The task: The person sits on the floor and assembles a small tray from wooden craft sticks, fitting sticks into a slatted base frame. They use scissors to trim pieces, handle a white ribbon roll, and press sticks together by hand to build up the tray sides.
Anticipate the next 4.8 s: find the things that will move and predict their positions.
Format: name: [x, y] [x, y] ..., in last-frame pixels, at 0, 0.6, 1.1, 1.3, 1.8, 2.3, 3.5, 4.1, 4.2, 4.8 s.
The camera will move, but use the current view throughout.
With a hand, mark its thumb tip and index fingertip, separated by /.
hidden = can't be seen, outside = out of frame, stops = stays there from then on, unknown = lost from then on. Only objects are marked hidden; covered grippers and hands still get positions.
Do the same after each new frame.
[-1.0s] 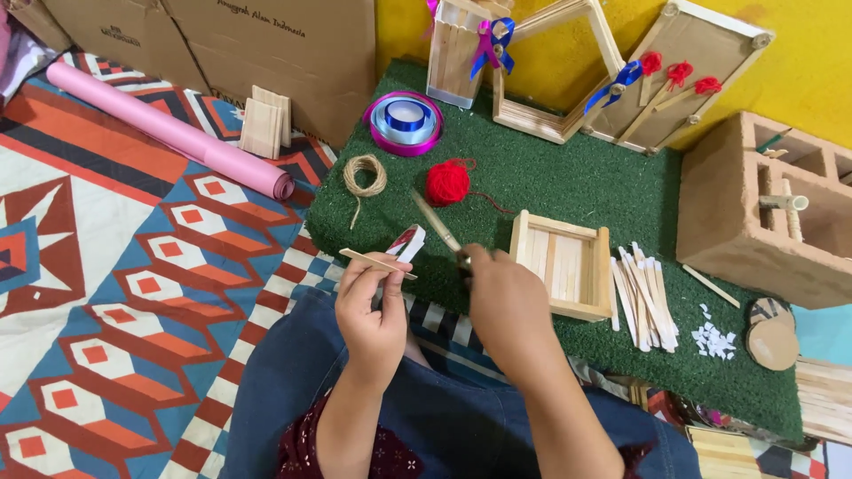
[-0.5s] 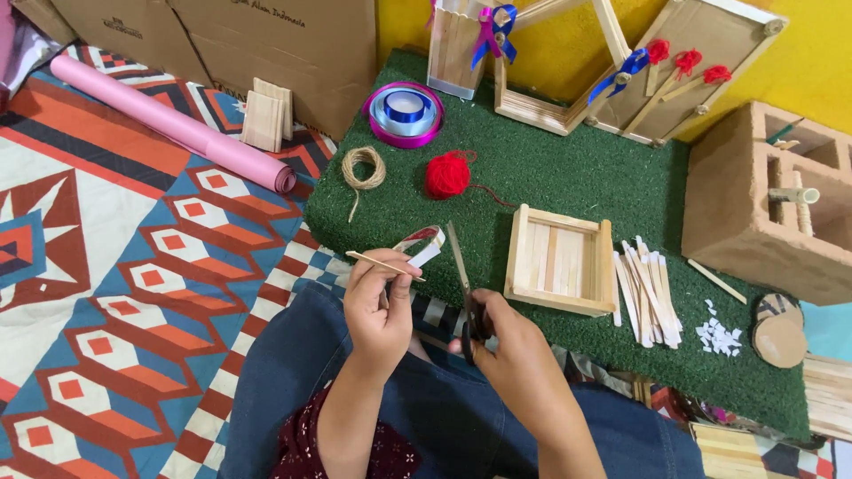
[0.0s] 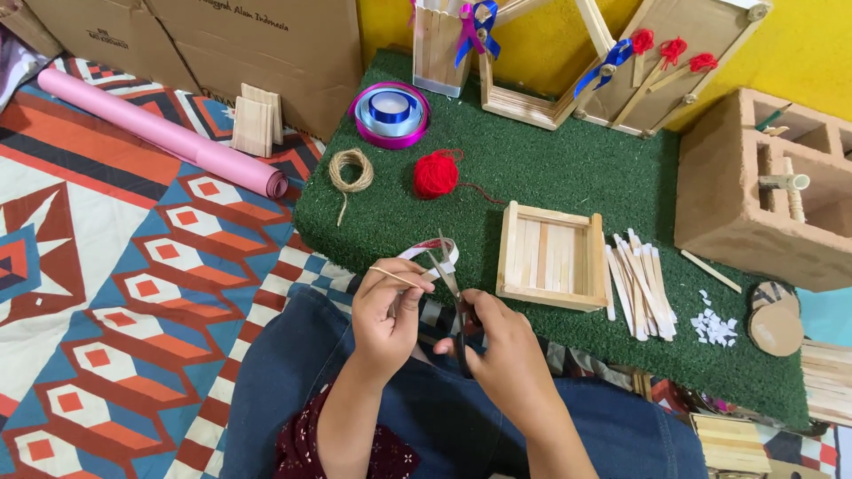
black-handled scissors: [458, 301] [462, 306] [504, 294] [498, 294] [492, 336] [490, 333] [428, 247] [425, 228] stops
white tape roll: [427, 257] [422, 259] [397, 233] [427, 224] stops
wooden craft stick: [398, 278] [401, 283] [412, 279] [429, 289] [472, 314] [471, 328] [322, 268] [368, 257] [380, 258] [427, 283]
left hand: [424, 285]/[430, 286] [425, 283]/[432, 287] [416, 271]/[425, 266] [427, 256]/[434, 256] [463, 309]/[469, 303] [470, 309]/[477, 302] [355, 271]/[366, 270] [396, 264]/[407, 265] [410, 265]/[417, 268] [454, 300]/[457, 290]
right hand: [444, 347]/[462, 299] [434, 351]/[462, 312] [465, 338]/[507, 295] [468, 336]/[507, 294] [490, 356]/[507, 316] [502, 365]/[511, 314] [448, 287]/[456, 249] [439, 256]/[432, 247] [437, 265]/[431, 253] [485, 332]/[491, 321]

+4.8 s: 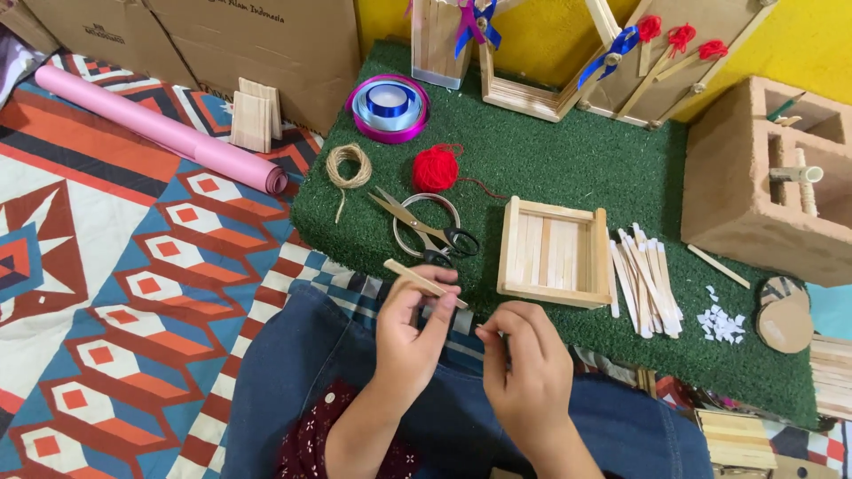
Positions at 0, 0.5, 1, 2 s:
wooden craft stick: [425, 283] [473, 304] [465, 317] [461, 338]
left hand: [453, 300]/[456, 290] [507, 330]/[508, 319] [506, 331]/[504, 321] [509, 339]/[502, 331]
right hand: [485, 332]/[490, 322] [516, 340]/[537, 322] [519, 337]/[518, 333] [509, 341]/[515, 334]

